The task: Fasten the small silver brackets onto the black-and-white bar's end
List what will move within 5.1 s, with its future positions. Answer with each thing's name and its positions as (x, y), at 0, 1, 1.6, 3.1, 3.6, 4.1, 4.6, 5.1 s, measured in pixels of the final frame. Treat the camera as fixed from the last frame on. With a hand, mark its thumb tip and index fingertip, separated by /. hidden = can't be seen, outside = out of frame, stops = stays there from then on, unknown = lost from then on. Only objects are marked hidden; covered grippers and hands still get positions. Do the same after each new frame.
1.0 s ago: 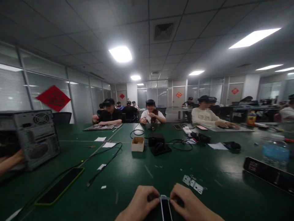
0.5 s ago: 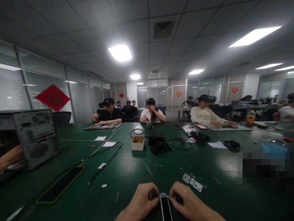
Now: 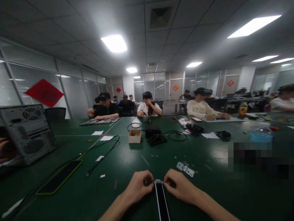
right hand: (167, 183)/(165, 184) (169, 178)/(167, 175) (198, 169)/(196, 170) (166, 182)/(165, 182) (163, 182)/(161, 181) (163, 184)/(162, 182) (165, 182)/(164, 178) (194, 161)/(190, 159)

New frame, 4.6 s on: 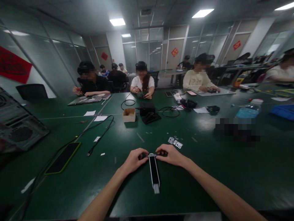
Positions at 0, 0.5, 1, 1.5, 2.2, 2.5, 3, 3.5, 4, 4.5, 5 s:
left hand: (147, 158)/(148, 155) (147, 157)/(148, 155) (147, 157)/(149, 154) (147, 158)/(149, 154) (151, 156)/(150, 154) (150, 156)/(151, 155) (143, 153)/(144, 151) (143, 159)/(145, 158) (144, 158)/(147, 157) stops
right hand: (157, 157)/(156, 153) (182, 136)/(179, 135) (182, 137)/(181, 139) (181, 138)/(182, 141) (152, 154)/(152, 155) (152, 154)/(152, 156) (160, 151)/(159, 151) (159, 157)/(160, 158) (158, 156)/(159, 157) (162, 150)/(162, 150) (179, 138)/(175, 137)

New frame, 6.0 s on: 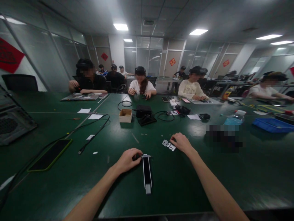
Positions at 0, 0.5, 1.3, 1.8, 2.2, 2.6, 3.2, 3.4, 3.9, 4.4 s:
right hand: (171, 140)/(172, 141) (170, 138)/(170, 139) (155, 158)/(153, 157) (153, 159)/(151, 157) (152, 158)/(149, 157) (150, 158)/(148, 154) (150, 158)/(147, 154) (150, 158)/(148, 154) (150, 158)/(148, 155) (150, 158)/(149, 157)

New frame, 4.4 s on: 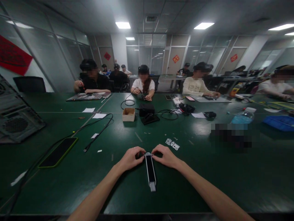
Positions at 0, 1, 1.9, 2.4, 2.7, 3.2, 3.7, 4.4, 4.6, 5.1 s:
black-and-white bar: (150, 170) (150, 169) (151, 169) (150, 171) (150, 171) (151, 169) (149, 170) (148, 159) (149, 159) (151, 161)
left hand: (143, 157)/(145, 154) (144, 156)/(146, 153) (141, 151)/(144, 150) (149, 156)/(149, 154) (147, 154)/(149, 154) (139, 155)/(141, 153) (139, 158)/(141, 157) (140, 156)/(141, 155) (141, 157)/(142, 156) (144, 161)/(143, 160)
right hand: (153, 156)/(152, 155) (177, 139)/(174, 139) (179, 137)/(178, 139) (150, 154)/(151, 156) (151, 153)/(150, 155) (155, 154)/(154, 154) (155, 155)/(154, 157) stops

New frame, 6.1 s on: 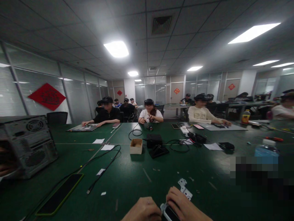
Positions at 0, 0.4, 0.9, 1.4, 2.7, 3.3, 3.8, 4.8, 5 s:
black-and-white bar: (170, 214) (170, 214) (170, 214) (164, 213) outside stops
small silver bracket: (182, 182) (182, 182) (182, 182) (182, 182) (182, 182) (182, 182) (182, 179) (151, 205) (153, 205)
left hand: (161, 220)/(162, 218) outside (161, 215)/(161, 217) (154, 202)/(154, 202) (158, 202)/(159, 201) (159, 203)/(159, 200) (156, 208)/(156, 190) (152, 199)/(152, 197) (154, 200)/(152, 198)
right hand: (168, 201)/(166, 207) (167, 203)/(165, 207) (167, 203)/(165, 207) (170, 201)/(167, 205) (169, 202)/(166, 200) (192, 183)/(186, 180) (186, 179)/(184, 178) (170, 203)/(167, 201) (170, 202)/(168, 203)

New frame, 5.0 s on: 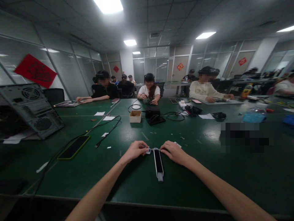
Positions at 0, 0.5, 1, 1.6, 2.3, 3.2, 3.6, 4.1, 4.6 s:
right hand: (162, 150)/(160, 151) (162, 150)/(161, 150) (238, 128)/(250, 126) (238, 132)/(265, 129) (252, 134)/(266, 136) (274, 136)/(275, 138) (273, 136)/(275, 138) (275, 137)/(277, 138) (203, 129)/(202, 126)

